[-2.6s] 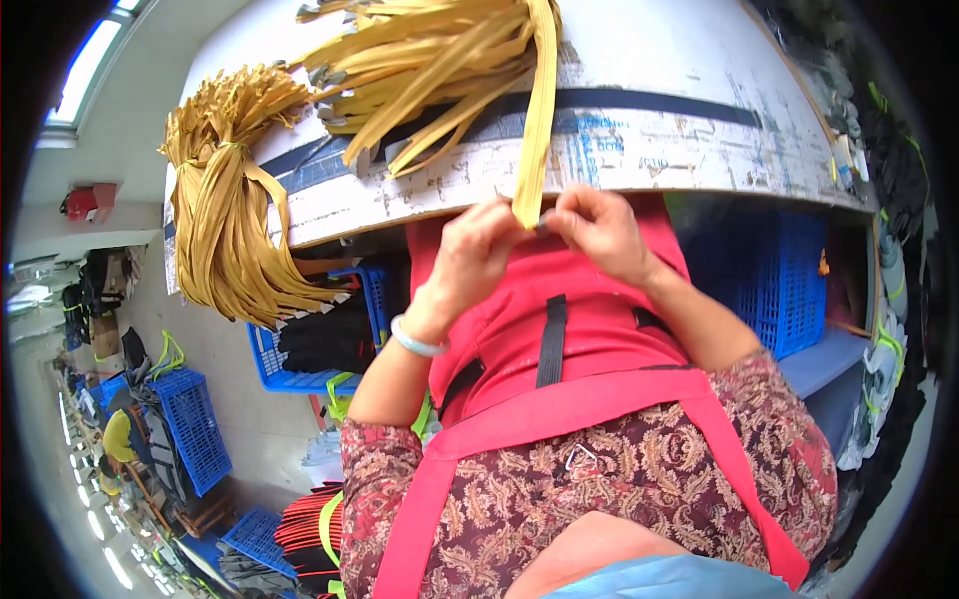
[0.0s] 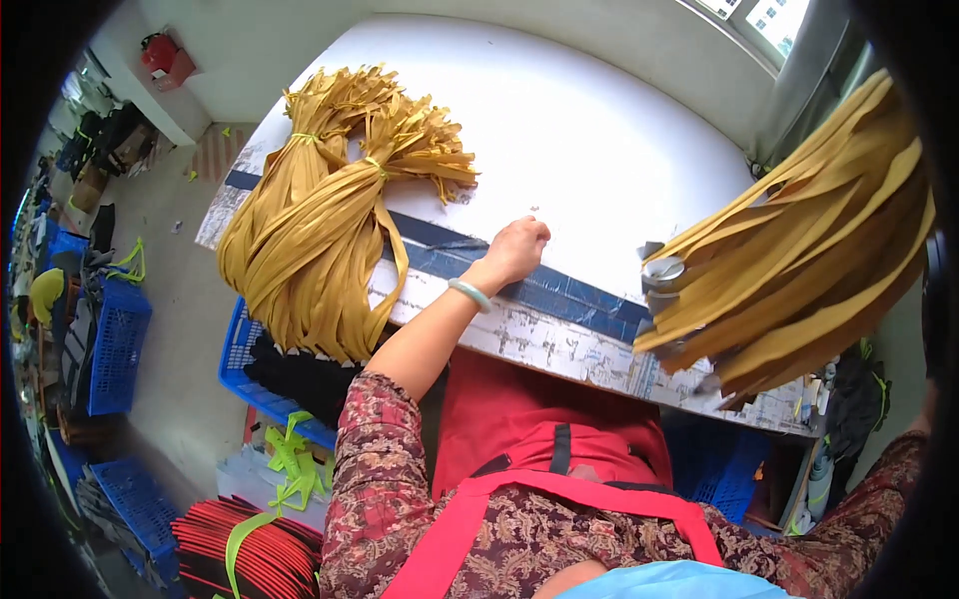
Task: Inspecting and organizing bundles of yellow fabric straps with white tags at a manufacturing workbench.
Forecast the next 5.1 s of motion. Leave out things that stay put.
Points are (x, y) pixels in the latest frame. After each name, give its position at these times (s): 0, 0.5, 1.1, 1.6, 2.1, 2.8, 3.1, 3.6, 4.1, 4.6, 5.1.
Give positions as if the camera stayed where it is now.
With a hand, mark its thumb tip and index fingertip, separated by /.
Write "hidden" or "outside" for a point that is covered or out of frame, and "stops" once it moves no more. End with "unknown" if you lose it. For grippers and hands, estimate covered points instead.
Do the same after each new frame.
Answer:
yellow strap bundle with gray tips: hidden hidden (439, 34) (407, 39) stops
yellow strap bundle with white tags: (333, 240) (333, 240) (333, 240) (333, 240) (399, 290) (561, 355) (673, 529) (652, 365) (636, 304) (647, 268) (641, 311)
left hand: (544, 240)/(545, 241) (562, 232)/(563, 232) (576, 243)/(578, 245) (562, 240)/(566, 237) (550, 348)/(555, 348) (572, 340)/(564, 287) (741, 437)/(755, 371) (636, 290)/(638, 253) (574, 292)/(580, 305) (575, 310)/(577, 311) (538, 338)/(547, 346)

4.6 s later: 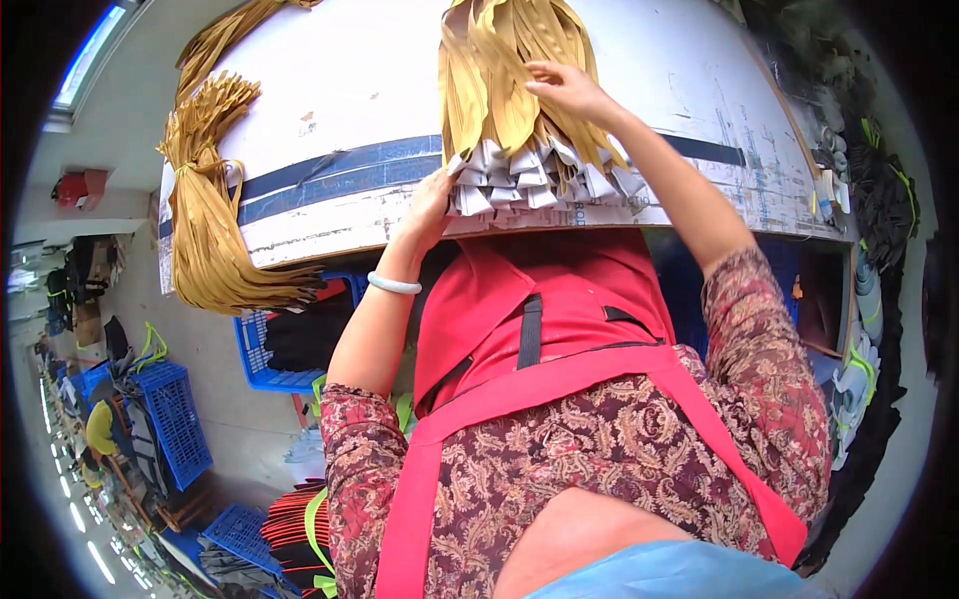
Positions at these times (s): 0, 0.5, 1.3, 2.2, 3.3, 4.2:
yellow strap bundle with white tags: (517, 90) (522, 138) (505, 151) (514, 119) (518, 106) (501, 119)
left hand: (458, 168)/(471, 168) (418, 215)/(450, 217) (417, 245)/(416, 236) (476, 230)/(480, 195) (480, 220)/(477, 210) (458, 199)/(461, 192)
right hand: (522, 88)/(525, 67) (581, 178)/(577, 159) (527, 216)/(522, 208) (488, 219)/(488, 192) (491, 214)/(494, 214) (490, 178)/(487, 179)

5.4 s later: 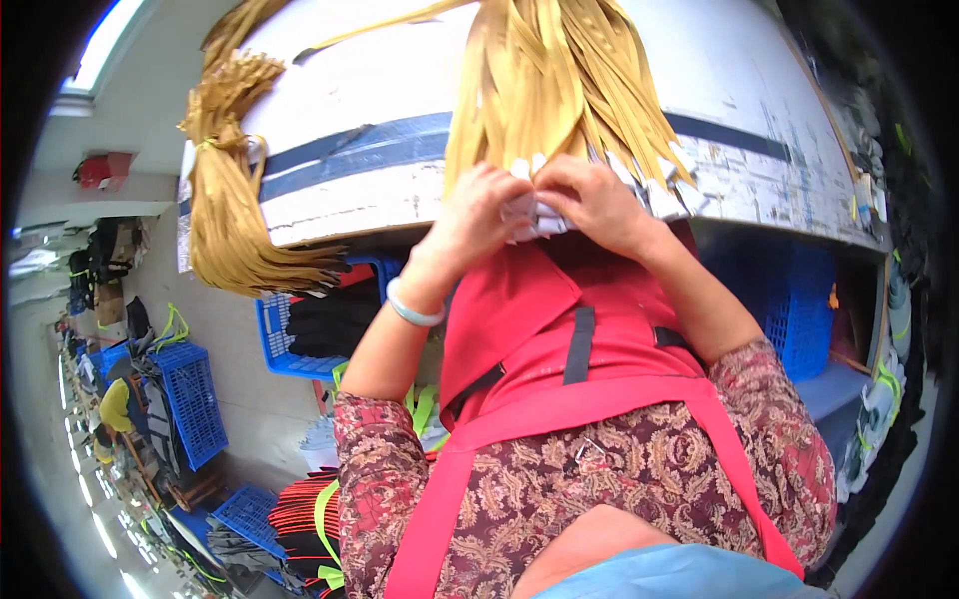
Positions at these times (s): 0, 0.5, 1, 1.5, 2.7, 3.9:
yellow strap bundle with white tags: (551, 90) (549, 62) (545, 60) (539, 79) (549, 105) (559, 105)
left hand: (519, 216)/(528, 196) (522, 194)/(516, 183) (533, 186)/(530, 177) (531, 212)/(527, 198) (496, 185)/(498, 189) (537, 194)/(533, 178)
right hand: (544, 197)/(544, 189) (537, 189)/(537, 175) (535, 207)/(533, 195) (543, 205)/(546, 206) (548, 174)/(553, 178) (563, 197)/(566, 166)

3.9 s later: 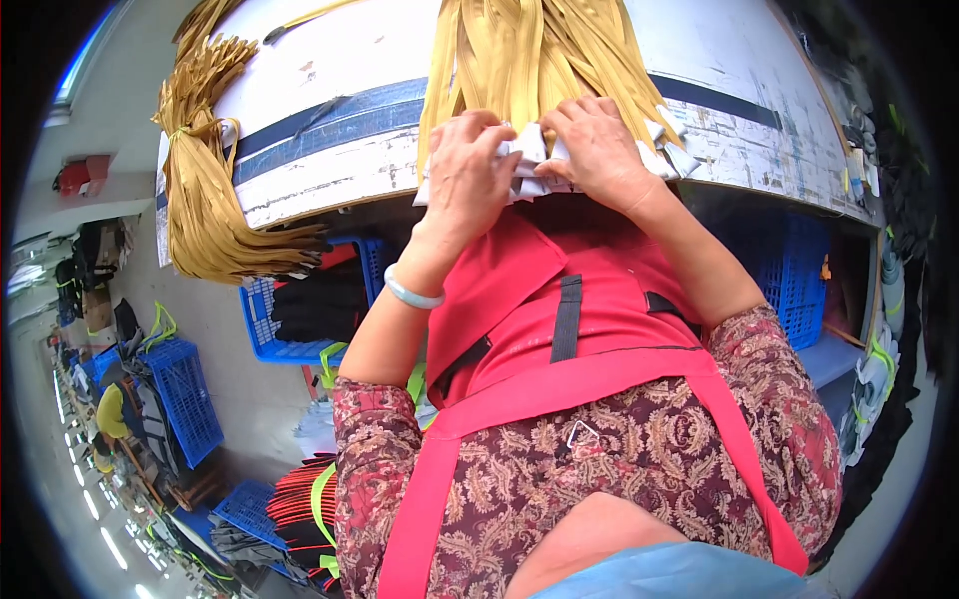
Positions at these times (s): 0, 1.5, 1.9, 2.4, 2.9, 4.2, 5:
yellow strap bundle with white tags: (536, 63) (536, 27) (539, 35) (543, 37) (532, 46) (533, 58) (538, 34)
left hand: (516, 156)/(511, 138) (516, 124)/(507, 112) (493, 107)/(489, 104) (504, 102)/(504, 82) (522, 142)/(520, 131) (556, 143)/(556, 135) (497, 85)/(494, 81)
right hand: (544, 158)/(546, 126) (532, 123)/(530, 120) (515, 100)/(524, 91) (527, 88)/(524, 83) (532, 107)/(529, 107) (568, 129)/(571, 123) (506, 85)/(514, 78)

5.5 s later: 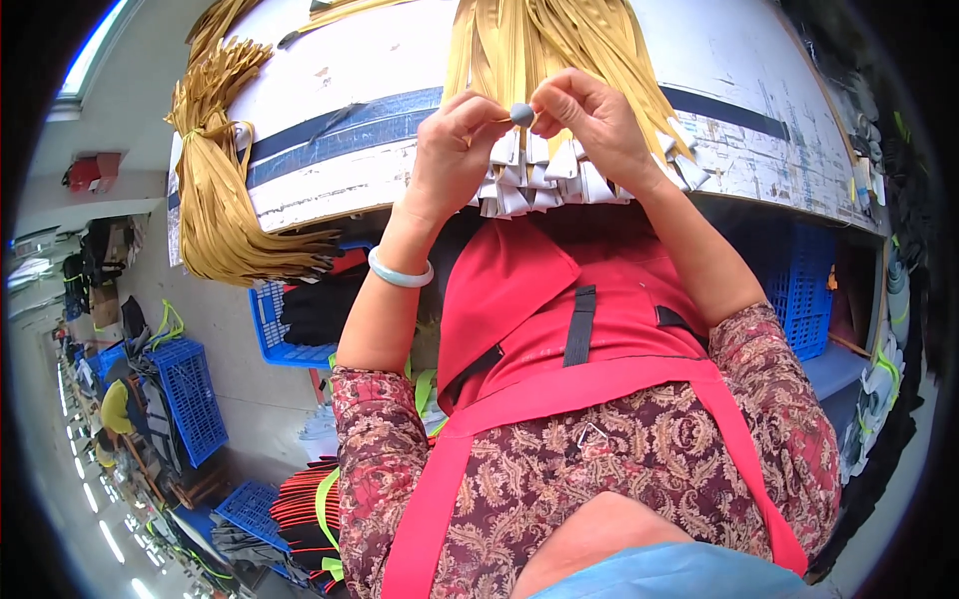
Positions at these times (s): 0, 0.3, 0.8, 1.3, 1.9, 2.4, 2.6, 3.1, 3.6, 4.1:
yellow strap bundle with white tags: (547, 57) (547, 69) (538, 78) (538, 67) (543, 72) (548, 78) (549, 74) (546, 45) (549, 48) (544, 65)
left hand: (503, 127)/(507, 121) (473, 127)/(483, 125) (495, 168)/(504, 159) (510, 168)/(517, 161) (564, 153)/(564, 148) (549, 170)/(535, 157) (532, 180)/(529, 164) (515, 129)/(508, 102) (515, 119)/(507, 94) (503, 153)/(498, 152)
right hand: (540, 100)/(534, 105) (544, 103)/(549, 113) (575, 105)/(582, 100) (563, 135)/(569, 129) (557, 93)/(555, 97) (548, 140)/(538, 131) (542, 159)/(537, 138) (529, 116)/(523, 121) (523, 107)/(524, 104) (539, 127)/(542, 135)

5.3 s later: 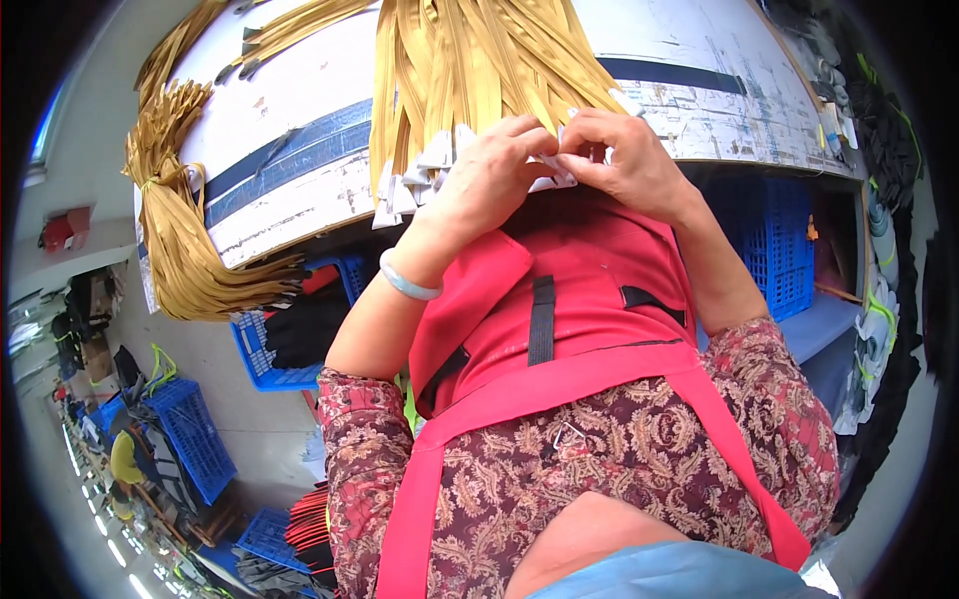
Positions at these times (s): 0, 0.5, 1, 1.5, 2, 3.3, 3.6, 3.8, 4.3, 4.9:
yellow strap bundle with white tags: (479, 67) (478, 41) (475, 38) (475, 36) (477, 63) (481, 66) (478, 68) (480, 69) (486, 67) (459, 28)
left hand: (543, 165)/(551, 153) (490, 127)/(492, 119) (479, 129)/(479, 113) (473, 121)/(460, 87) (461, 158)/(473, 158) (519, 157)/(523, 147) (529, 169)/(536, 160) (535, 176)/(541, 167) (537, 178)/(543, 170) (480, 114)/(476, 105)
right hand: (563, 163)/(572, 157) (508, 138)/(500, 125) (499, 128)/(497, 119) (495, 103)/(499, 100) (493, 146)/(500, 154) (575, 162)/(573, 153) (588, 161)/(588, 153) (592, 159)/(590, 150) (587, 164)/(578, 151) (500, 116)/(498, 114)

